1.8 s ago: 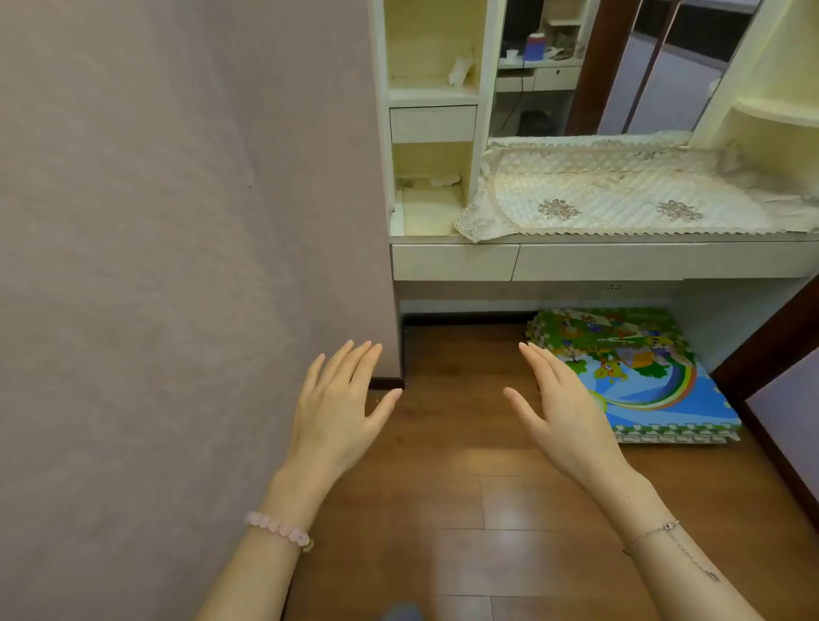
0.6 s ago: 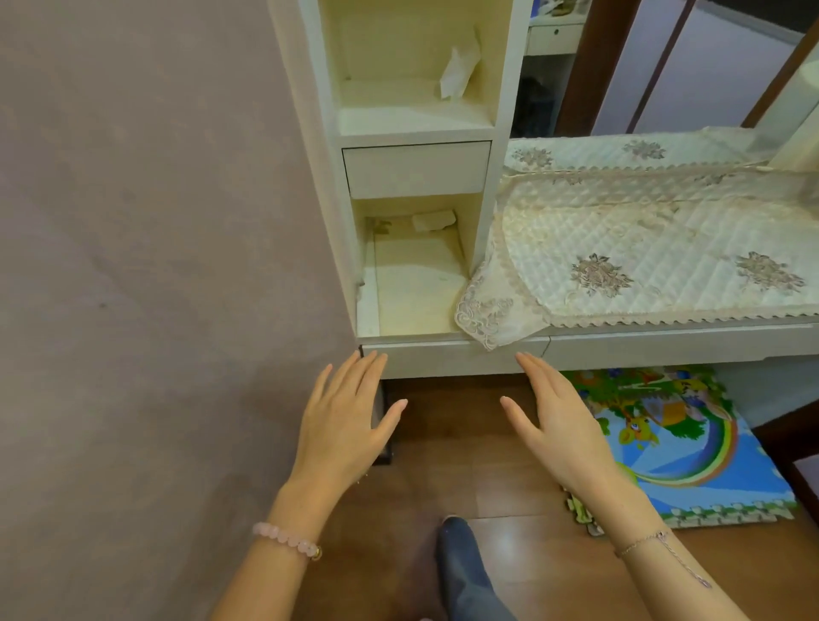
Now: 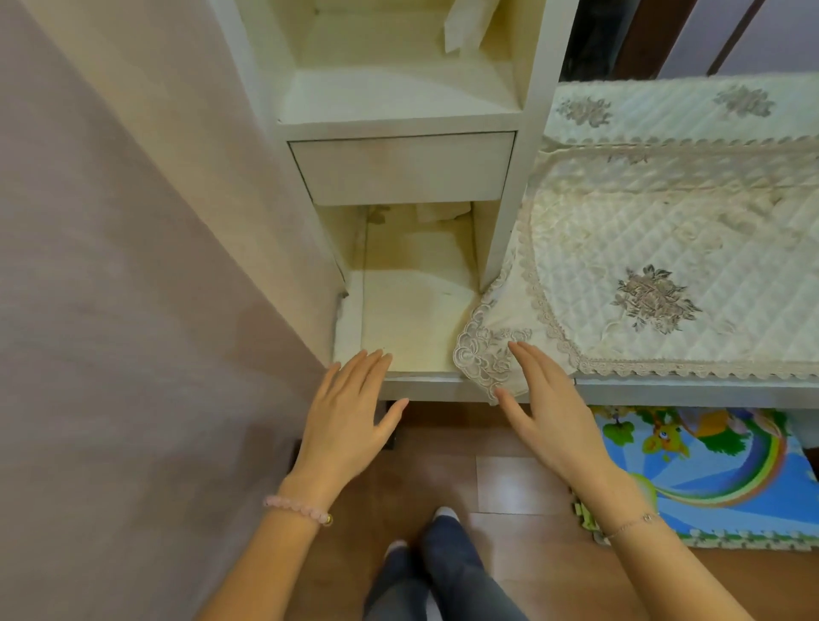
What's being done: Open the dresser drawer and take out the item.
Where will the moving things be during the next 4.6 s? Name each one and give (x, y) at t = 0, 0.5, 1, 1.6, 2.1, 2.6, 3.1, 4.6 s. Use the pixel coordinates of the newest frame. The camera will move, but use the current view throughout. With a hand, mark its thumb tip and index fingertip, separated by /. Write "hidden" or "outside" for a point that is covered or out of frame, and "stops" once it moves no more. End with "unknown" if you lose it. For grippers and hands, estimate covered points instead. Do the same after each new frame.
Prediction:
small cream wooden drawer: (442, 391) (442, 391) (442, 391) (445, 389) (455, 414) (466, 465) (449, 472) (449, 472)
left hand: (404, 397)/(385, 360) (414, 379)/(406, 357) (404, 388)/(408, 355) (397, 397)/(402, 360) (395, 410)/(397, 365) (392, 420)/(395, 369) (391, 459)/(391, 405) (477, 590)/(490, 510)
right hand: (496, 386)/(510, 339) (494, 401)/(499, 374) (462, 410)/(450, 403) (467, 407)/(444, 399) (474, 466)/(446, 452) (479, 559)/(444, 537) (481, 588)/(455, 560) outside/(645, 607)

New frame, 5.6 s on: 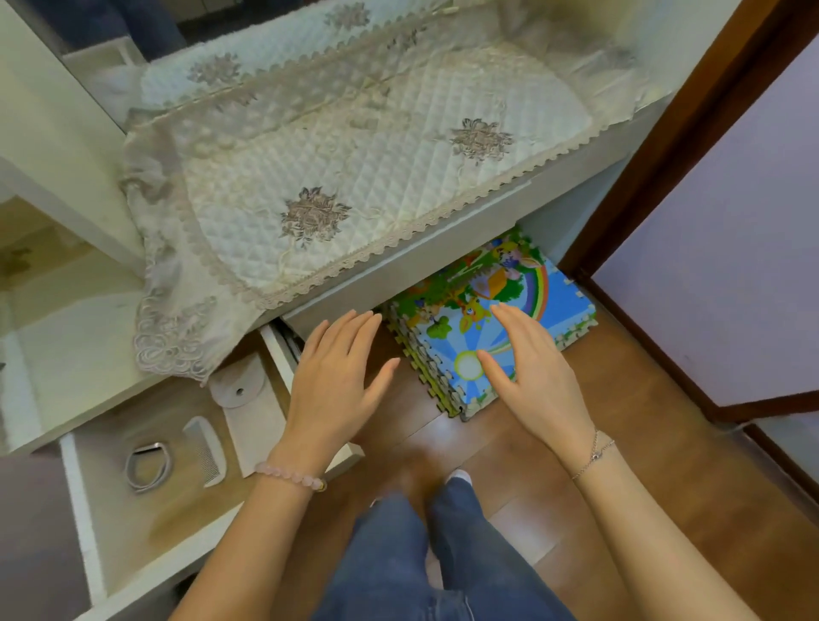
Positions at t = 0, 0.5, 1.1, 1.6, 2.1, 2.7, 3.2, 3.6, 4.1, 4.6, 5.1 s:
wide cream wooden drawer: (416, 259) (416, 259) (416, 259) (427, 264) (434, 260) (443, 291) (462, 308) (455, 317) stops
left hand: (394, 354)/(375, 317) (360, 309)/(343, 285) (361, 269)/(348, 248) (357, 266)/(352, 236) (359, 273)/(352, 244) (364, 286)/(348, 255) (370, 290)/(353, 255) (387, 299)/(369, 267) (433, 339)/(412, 307) (451, 339)/(425, 299) (558, 315)/(538, 274)
right hand: (477, 348)/(491, 302) (422, 295)/(429, 262) (417, 267)/(423, 251) (422, 277)/(405, 288) (427, 279)/(405, 289) (468, 331)/(440, 340) (500, 374)/(473, 388) (513, 373)/(486, 388) (518, 350)/(517, 313) (528, 338)/(544, 279) (657, 316)/(685, 265)

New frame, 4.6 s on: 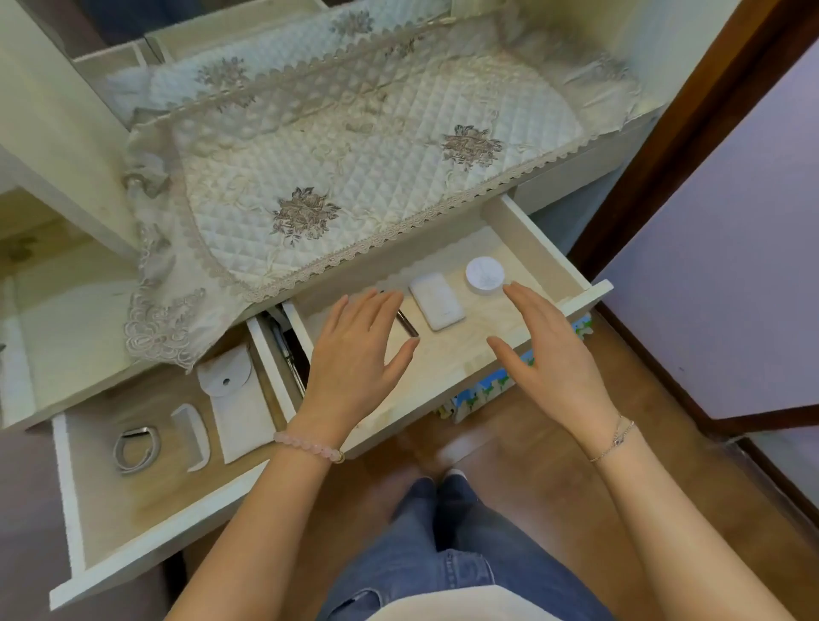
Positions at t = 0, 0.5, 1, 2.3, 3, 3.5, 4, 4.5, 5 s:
small cream drawer with brown bottom: (576, 170) (576, 170) (576, 170) (576, 170) (580, 177) (581, 190) (600, 208) (619, 223) (633, 205)
left hand: (414, 333)/(395, 295) (518, 314)/(503, 275) (668, 243)/(636, 216) (581, 164)/(551, 160) (556, 170)/(538, 152) (568, 166)/(542, 154) (566, 181)/(546, 156) (572, 179)/(550, 155) (639, 193)/(611, 173)
right hand: (489, 335)/(507, 279) (613, 317)/(643, 269) (752, 245)/(767, 202) (616, 163)/(609, 137) (574, 184)/(549, 201) (592, 203)/(564, 218) (637, 246)/(608, 259) (673, 267)/(642, 281) (724, 217)/(703, 220)

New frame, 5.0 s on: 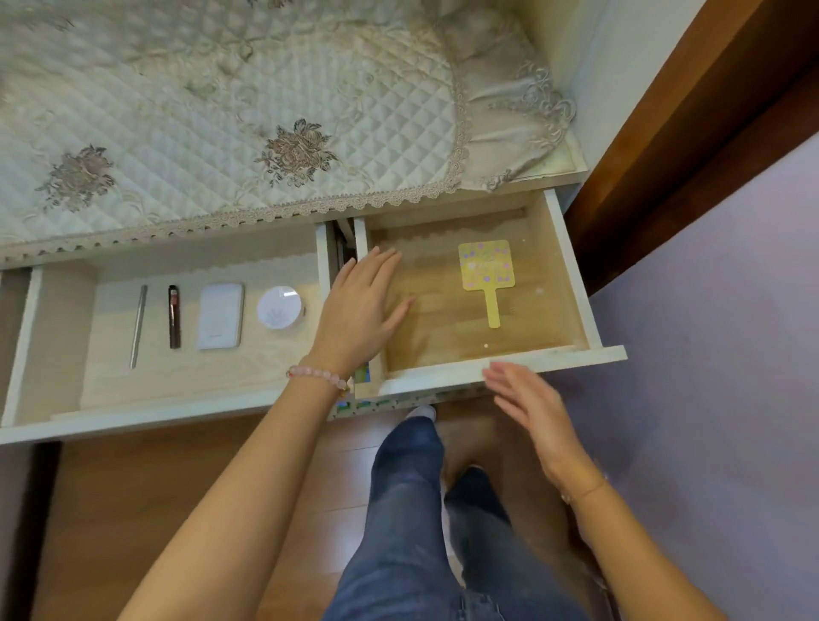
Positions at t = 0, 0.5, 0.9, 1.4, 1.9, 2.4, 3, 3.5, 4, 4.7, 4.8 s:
yellow hand mirror: (488, 273) (488, 273) (488, 273) (488, 273) (488, 273) (488, 273) (487, 274) (486, 271) (482, 274) (412, 258) (394, 251)
left hand: (410, 294)/(396, 254) (439, 366)/(414, 320) (434, 355)/(408, 312) (415, 298)/(398, 265) (421, 286)/(407, 262) (435, 283)/(422, 263) (430, 284)/(416, 265) (426, 284)/(412, 264) (410, 272)/(394, 253) (291, 306)/(269, 288) (273, 308)/(254, 291)
right hand: (504, 370)/(488, 359) (532, 364)/(545, 303) (524, 343)/(536, 284) (488, 294)/(503, 249) (481, 284)/(496, 250) (491, 289)/(503, 262) (483, 300)/(495, 298) (481, 300)/(486, 308) (481, 292)/(484, 294) (417, 290)/(418, 286) (399, 285)/(401, 281)

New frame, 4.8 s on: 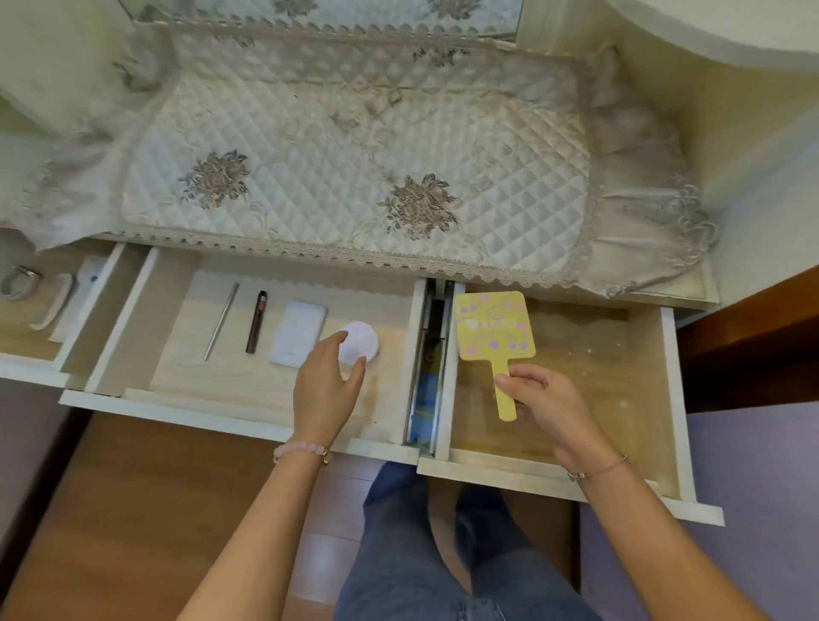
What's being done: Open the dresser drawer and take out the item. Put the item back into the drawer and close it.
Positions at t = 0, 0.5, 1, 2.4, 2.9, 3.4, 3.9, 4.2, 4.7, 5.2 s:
yellow hand mirror: (496, 337) (467, 325) (467, 327) (558, 203) (555, 209) (559, 202) stops
round white jar: (358, 342) (357, 341) (357, 349) (476, 201) (481, 206) stops
left hand: (360, 356)/(345, 332) (367, 348)/(346, 325) (359, 347)/(348, 334) (465, 199)/(456, 191) (471, 202)/(460, 197) (449, 198)/(441, 171) (416, 265)/(402, 223) (394, 298)/(372, 253) (278, 332)/(248, 292) (99, 379)/(82, 337)
right hand: (496, 377)/(496, 370) (453, 357)/(458, 352) (449, 357)/(455, 352) (544, 223)/(553, 222) (550, 226)/(560, 225) (563, 220)/(591, 189) (526, 272)/(556, 232) (499, 298)/(527, 250) (390, 311)/(408, 254) (219, 357)/(238, 298)

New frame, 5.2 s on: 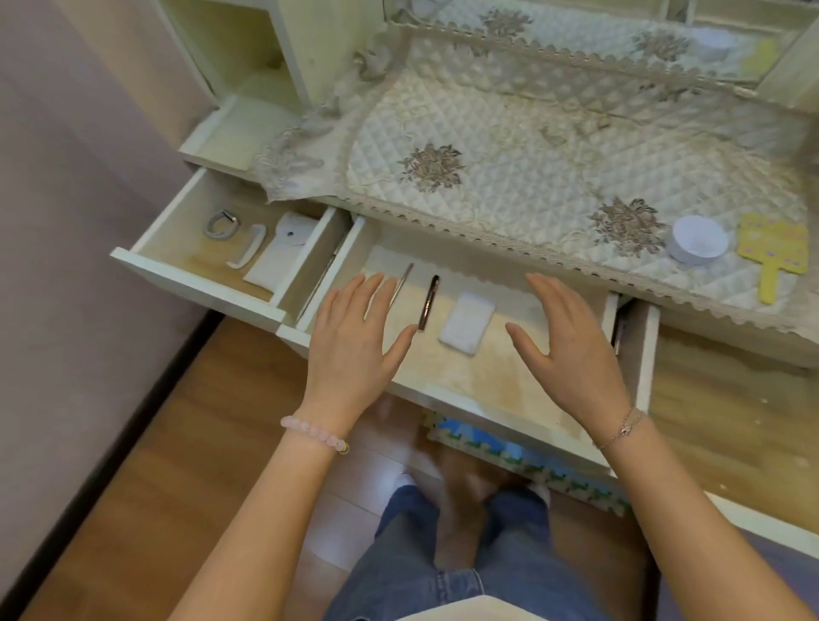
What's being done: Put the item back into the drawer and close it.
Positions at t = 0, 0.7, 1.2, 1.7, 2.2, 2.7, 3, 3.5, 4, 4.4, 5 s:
dark cosmetic pen: (429, 302) (429, 302) (429, 302) (429, 302) (429, 302) (428, 297) (432, 296) (428, 282) (468, 219) (514, 188) (534, 199)
white rectangular power bank: (467, 323) (467, 323) (467, 323) (467, 323) (466, 319) (466, 322) (465, 321) (475, 315) (540, 253) (582, 216) (591, 209)
left hand: (408, 319)/(386, 281) (408, 304)/(393, 270) (438, 289)/(426, 266) (428, 291)/(420, 275) (432, 305)/(422, 295) (427, 308)/(422, 300) (428, 306)/(427, 301) (425, 286)/(428, 278) (468, 222)/(469, 217) (516, 189)/(512, 187) (535, 204)/(530, 200)
right hand: (511, 323)/(529, 275) (483, 320)/(505, 280) (505, 301)/(521, 282) (485, 312)/(505, 301) (451, 320)/(487, 327) (452, 323)/(486, 331) (461, 322)/(477, 331) (479, 323)/(488, 319) (550, 255)/(558, 255) (593, 214)/(598, 219) (603, 207)/(610, 211)

